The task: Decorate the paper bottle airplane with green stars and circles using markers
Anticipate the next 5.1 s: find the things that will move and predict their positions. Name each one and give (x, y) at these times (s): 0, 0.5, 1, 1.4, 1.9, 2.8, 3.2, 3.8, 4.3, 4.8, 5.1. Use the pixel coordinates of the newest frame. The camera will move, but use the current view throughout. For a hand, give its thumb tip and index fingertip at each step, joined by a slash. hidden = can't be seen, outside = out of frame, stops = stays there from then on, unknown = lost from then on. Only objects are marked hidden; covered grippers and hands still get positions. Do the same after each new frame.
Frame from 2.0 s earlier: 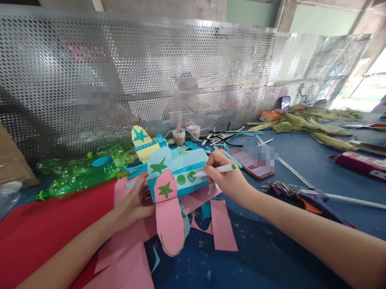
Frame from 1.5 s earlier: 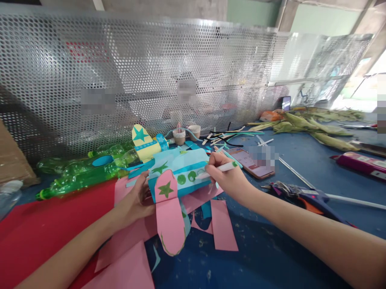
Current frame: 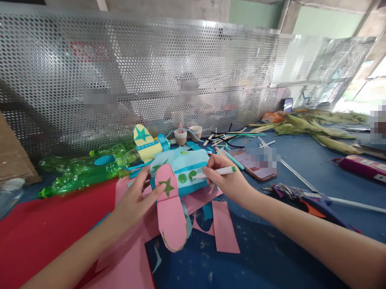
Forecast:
blue and pink paper bottle airplane: (178, 177) (178, 178) (178, 177) (178, 177) (178, 177) (177, 177) (177, 177) (178, 177) (177, 175) (181, 170) (167, 188)
white marker with green end: (216, 173) (217, 173) (218, 172) (217, 173) (218, 172) (216, 172) (217, 172) (216, 172) (224, 159) (225, 159) (222, 171)
left hand: (165, 182)/(162, 166) (164, 182)/(162, 172) (163, 182)/(159, 172) (163, 183)/(159, 172) (164, 183)/(160, 171) (165, 183)/(162, 171) (164, 184)/(161, 172) (165, 183)/(161, 171) (164, 186)/(164, 169) (188, 179)/(188, 169) (178, 201)/(181, 182)
right hand: (203, 170)/(213, 176) (204, 171)/(212, 176) (205, 171)/(214, 176) (205, 171)/(214, 176) (206, 170)/(214, 175) (204, 170)/(213, 176) (205, 170)/(213, 175) (205, 169)/(215, 175) (212, 148)/(216, 160) (212, 148)/(217, 158) (201, 164)/(210, 171)

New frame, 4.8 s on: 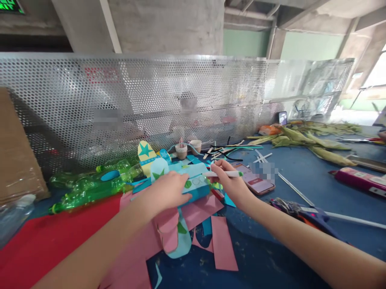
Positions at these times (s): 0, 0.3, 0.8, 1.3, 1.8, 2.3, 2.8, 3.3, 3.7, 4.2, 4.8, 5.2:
blue and pink paper bottle airplane: (183, 185) (170, 203) (169, 214) (169, 215) stops
white marker with green end: (222, 174) (219, 186) (212, 199) (212, 200) (212, 201) (211, 201) (212, 202) (211, 200) (211, 200) (211, 201) (212, 198) (214, 197)
left hand: (189, 194)/(189, 183) (180, 216)/(182, 196) (183, 217)/(183, 204) (183, 218)/(184, 202) (185, 218)/(184, 202) (176, 213)/(180, 195) (170, 216)/(177, 199) (173, 216)/(182, 197) stops
right hand: (209, 165)/(215, 174) (200, 180)/(209, 186) (194, 194)/(207, 199) (193, 195)/(205, 201) (193, 198)/(205, 202) (193, 197)/(205, 202) (193, 198)/(206, 202) (192, 198)/(207, 202) (191, 195)/(206, 201) (191, 196)/(206, 201) (192, 193)/(206, 200) (195, 191)/(208, 197)

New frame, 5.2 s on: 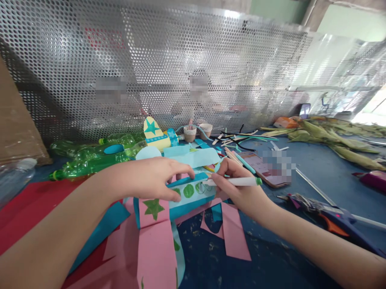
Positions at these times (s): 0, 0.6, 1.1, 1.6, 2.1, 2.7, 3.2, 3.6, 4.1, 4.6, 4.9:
right hand: (209, 174)/(223, 182) (209, 174)/(222, 182) (212, 175)/(225, 181) (213, 174)/(226, 181) (212, 175)/(226, 181) (209, 179)/(226, 185) (209, 180)/(225, 186) (209, 180)/(225, 186) (209, 182)/(226, 188) (213, 172)/(229, 181) (213, 165)/(223, 174)

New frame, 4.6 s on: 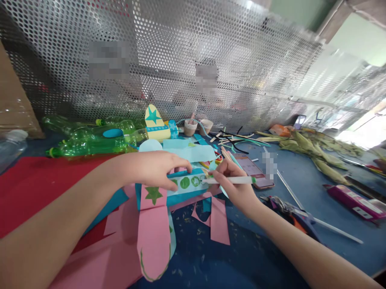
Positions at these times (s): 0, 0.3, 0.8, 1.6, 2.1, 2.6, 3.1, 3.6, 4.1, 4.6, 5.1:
white marker with green end: (228, 181) (225, 175) (223, 189) stops
right hand: (210, 171)/(223, 180) (212, 164)/(219, 174) (207, 180)/(218, 188) (208, 180)/(220, 188) (209, 178)/(221, 187) (207, 179)/(218, 186) (206, 179)/(217, 186) (206, 180)/(217, 187) (205, 181)/(215, 186) (206, 182)/(216, 188) (206, 181)/(218, 189)

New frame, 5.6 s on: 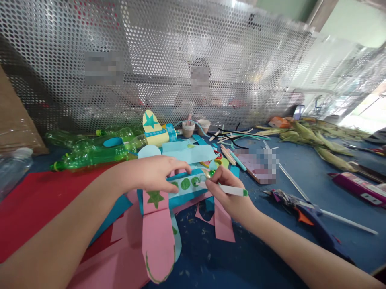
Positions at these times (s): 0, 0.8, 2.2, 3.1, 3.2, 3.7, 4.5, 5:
white marker with green end: (222, 189) (223, 186) (225, 184) (223, 187) (224, 186) (226, 185) (231, 175) (229, 176)
left hand: (178, 190)/(189, 174) (178, 190)/(189, 173) (178, 190)/(189, 174) (178, 190)/(189, 173) (179, 190)/(189, 173) (178, 190)/(189, 173) (189, 188)/(199, 173) (187, 187)/(197, 172)
right hand: (207, 181)/(218, 187) (207, 179)/(219, 186) (210, 177)/(221, 184) (208, 180)/(219, 186) (208, 179)/(219, 186) (210, 179)/(221, 186) (219, 166)/(227, 173) (215, 171)/(225, 175)

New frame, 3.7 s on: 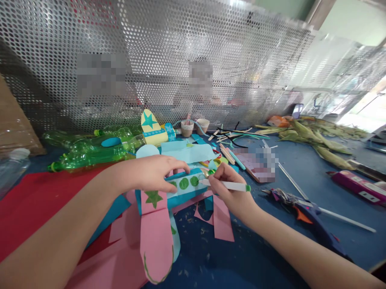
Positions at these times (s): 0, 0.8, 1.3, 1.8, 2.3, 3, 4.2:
white marker with green end: (224, 185) (229, 174) (227, 176) (227, 177) (227, 177) (226, 176) (230, 175)
left hand: (177, 190)/(188, 173) (188, 188)/(197, 173) stops
right hand: (208, 178)/(219, 185) (218, 166)/(225, 172) (214, 171)/(224, 175) (213, 170)/(223, 175) (213, 169)/(223, 174) (214, 169)/(223, 174) (218, 169)/(226, 174)

